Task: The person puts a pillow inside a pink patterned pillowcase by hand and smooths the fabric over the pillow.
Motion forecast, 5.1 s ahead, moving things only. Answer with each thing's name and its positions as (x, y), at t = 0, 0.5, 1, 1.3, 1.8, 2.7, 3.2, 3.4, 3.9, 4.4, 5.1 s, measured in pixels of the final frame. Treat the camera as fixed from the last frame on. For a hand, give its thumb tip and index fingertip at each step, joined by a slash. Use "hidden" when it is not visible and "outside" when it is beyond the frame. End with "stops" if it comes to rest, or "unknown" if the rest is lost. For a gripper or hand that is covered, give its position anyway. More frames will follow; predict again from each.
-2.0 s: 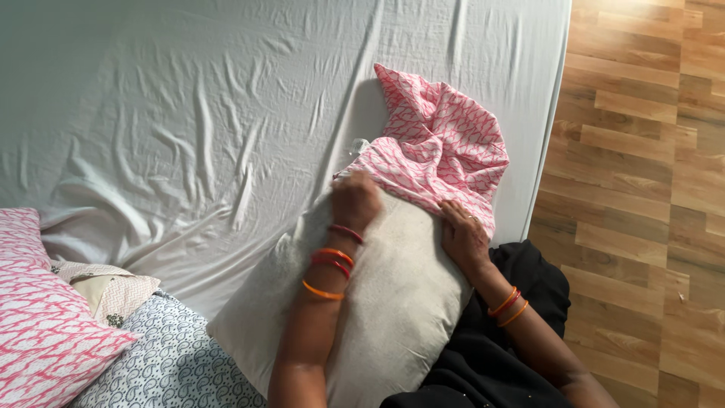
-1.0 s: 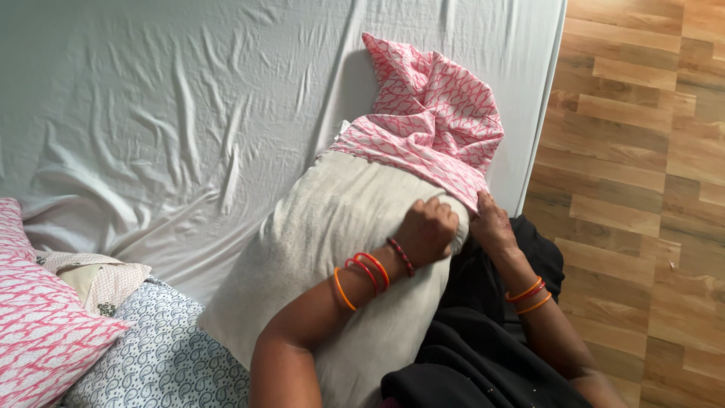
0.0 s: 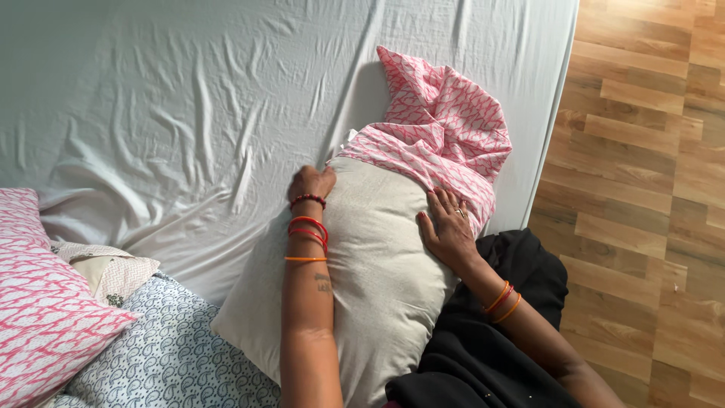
cream bare pillow: (357, 261) (371, 272) (389, 288) (391, 288) (395, 292) (371, 264) (361, 254) (359, 257) (358, 259) (352, 255) (359, 252)
pink patterned pillowcase: (439, 134) (442, 132) (456, 130) (456, 130) (455, 135) (442, 137) (437, 140) (437, 139) (438, 143) (439, 132) (434, 127)
left hand: (331, 165)/(313, 171) (393, 175)/(357, 156) (427, 198)/(398, 167) (442, 206)/(407, 173) (431, 195)/(416, 188) (373, 163)/(365, 163) (486, 302)/(480, 273) (468, 285)/(477, 256) (468, 251)/(469, 246) (442, 195)/(445, 181) (472, 232)/(474, 227)
right hand: (422, 217)/(432, 193) (436, 204)/(452, 171) (415, 150)/(408, 121) (400, 152)/(398, 147) (410, 165)/(402, 168) (456, 211)/(462, 190) (485, 221)/(485, 215) (489, 223)/(488, 217) (480, 234)/(496, 213) (457, 222)/(457, 226) (455, 188)/(457, 174)

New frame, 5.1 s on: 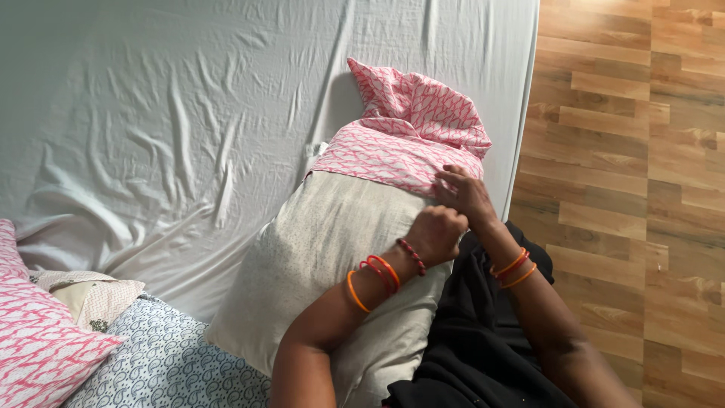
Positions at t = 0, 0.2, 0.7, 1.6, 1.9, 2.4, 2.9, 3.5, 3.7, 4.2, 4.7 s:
cream bare pillow: (346, 261) (357, 270) (352, 268) (382, 297) (381, 289) (373, 296) (371, 288) (363, 288) (362, 282) (368, 276) (359, 267)
pink patterned pillowcase: (410, 134) (408, 137) (407, 140) (431, 142) (433, 137) (431, 145) (430, 152) (425, 162) (423, 154) (429, 142) (414, 151)
left hand: (453, 232)/(455, 227) (415, 186)/(411, 182) (343, 172)/(322, 171) (404, 207)/(397, 193) (388, 202)/(375, 182) (389, 208)/(381, 213) (383, 210)/(368, 206) (347, 202)/(337, 199) (335, 193)/(329, 191) (360, 187)/(344, 178) (447, 294)/(447, 239)
right hand: (435, 191)/(436, 178) (419, 204)/(424, 175) (423, 204)/(429, 184) (391, 181)/(371, 149) (384, 168)/(370, 159) (378, 188)/(366, 178) (368, 194)/(356, 185) (360, 212)/(353, 188) (370, 217)/(365, 192) (449, 221)/(456, 193) (471, 221)/(473, 202)

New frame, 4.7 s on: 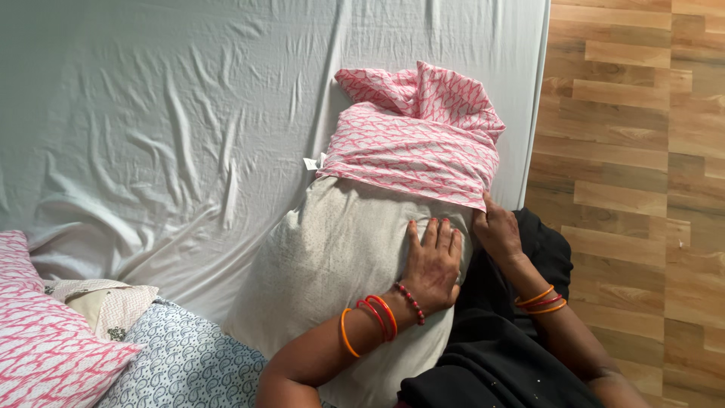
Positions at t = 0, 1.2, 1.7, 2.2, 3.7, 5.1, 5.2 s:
cream bare pillow: (365, 261) (354, 255) (355, 254) (357, 254) (442, 267) (443, 261) (441, 259)
pink patterned pillowcase: (417, 136) (412, 130) (409, 131) (411, 132) (431, 124) stops
left hand: (456, 284)/(454, 229) (448, 219)/(446, 214) (475, 231)/(481, 216) (453, 240)/(451, 235) (402, 202)/(395, 191) (393, 194)/(378, 188) (390, 194)/(377, 192)
right hand: (479, 207)/(481, 186) (471, 194)/(476, 167) (415, 189)/(415, 185) (413, 184)/(419, 182) (374, 159)/(372, 135) (425, 197)/(433, 156) (445, 191)/(454, 154)

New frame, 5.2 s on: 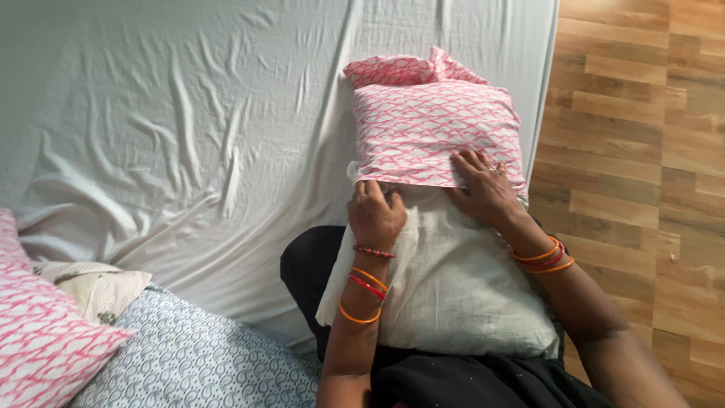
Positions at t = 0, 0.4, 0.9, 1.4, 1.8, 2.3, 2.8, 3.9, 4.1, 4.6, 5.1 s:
cream bare pillow: (442, 258) (444, 256) (433, 255) (427, 263) (419, 260) (412, 255) (409, 271) (410, 262) stops
left hand: (394, 192)/(380, 189) (426, 179)/(408, 154) (342, 174)/(337, 171) (394, 237)/(381, 219) (470, 259)/(452, 216) (503, 268)/(478, 211) (454, 213)/(448, 201) (495, 215)/(495, 207) (498, 216)/(500, 195) (400, 208)/(391, 198) (369, 201)/(353, 209)
right hand: (447, 191)/(457, 155) (473, 179)/(469, 163) (483, 179)/(478, 164) (511, 196)/(509, 190) (518, 183)/(509, 182) (515, 179)/(508, 181) (489, 176)/(483, 180) (479, 200)/(495, 213) (489, 197)/(499, 189) (442, 204)/(456, 178) (450, 205)/(450, 185)

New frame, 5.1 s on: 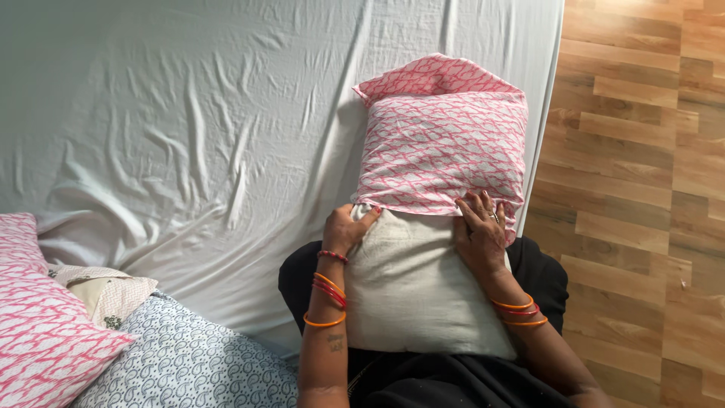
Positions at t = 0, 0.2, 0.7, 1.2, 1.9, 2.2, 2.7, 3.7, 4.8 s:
cream bare pillow: (417, 272) (423, 278) (472, 298) (464, 307) (445, 273) (431, 268) (377, 257) (368, 242) (380, 228)
pink patterned pillowcase: (444, 141) (447, 145) (461, 145) (467, 154) (442, 144) (437, 137) (425, 134) (424, 136) (430, 136)
left hand: (376, 213)/(361, 220) (395, 215)/(379, 218) (461, 258)/(444, 231) (472, 264)/(459, 242) (383, 229)/(373, 206) (366, 198)/(346, 175) (468, 285)/(429, 222) (462, 299)/(455, 252) (424, 265)/(410, 233)
right hand: (458, 221)/(458, 201) (446, 224)/(461, 197) (448, 212)/(419, 179) (457, 238)/(449, 232) (525, 217)/(527, 202) (518, 220)/(510, 218) (477, 200)/(482, 216) (470, 234)/(475, 236) (497, 236)/(488, 255)

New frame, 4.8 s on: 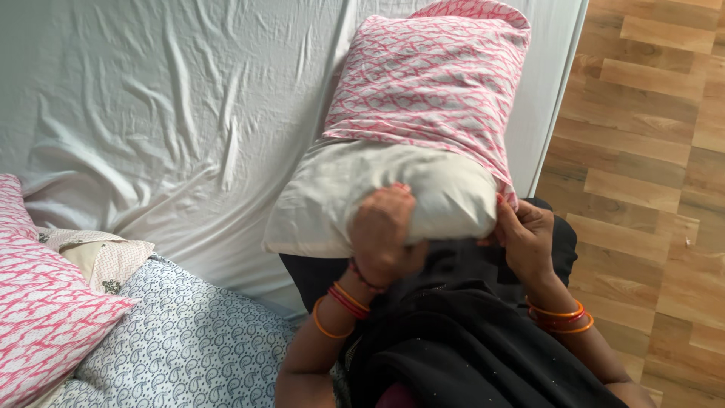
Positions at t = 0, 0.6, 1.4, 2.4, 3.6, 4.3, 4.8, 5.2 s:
cream bare pillow: (379, 190) (367, 206) (449, 255) (431, 260) (451, 263) stops
pink patterned pillowcase: (433, 91) (431, 97) (440, 92) (423, 112) (430, 119) (425, 123) (426, 120) (433, 124)
left hand: (425, 229)/(411, 195) (440, 227)/(437, 214) (447, 224)/(432, 183) (385, 192)/(366, 202) (365, 224)/(362, 232) (427, 206)/(421, 177) (441, 216)/(433, 191) (445, 221)/(443, 207)
right hand: (501, 198)/(490, 219) (431, 195)/(442, 166) (454, 168)/(453, 139) (415, 217)/(411, 203) (522, 202)/(528, 195) (460, 211)/(451, 183) (469, 212)/(466, 185) (467, 227)/(484, 221)

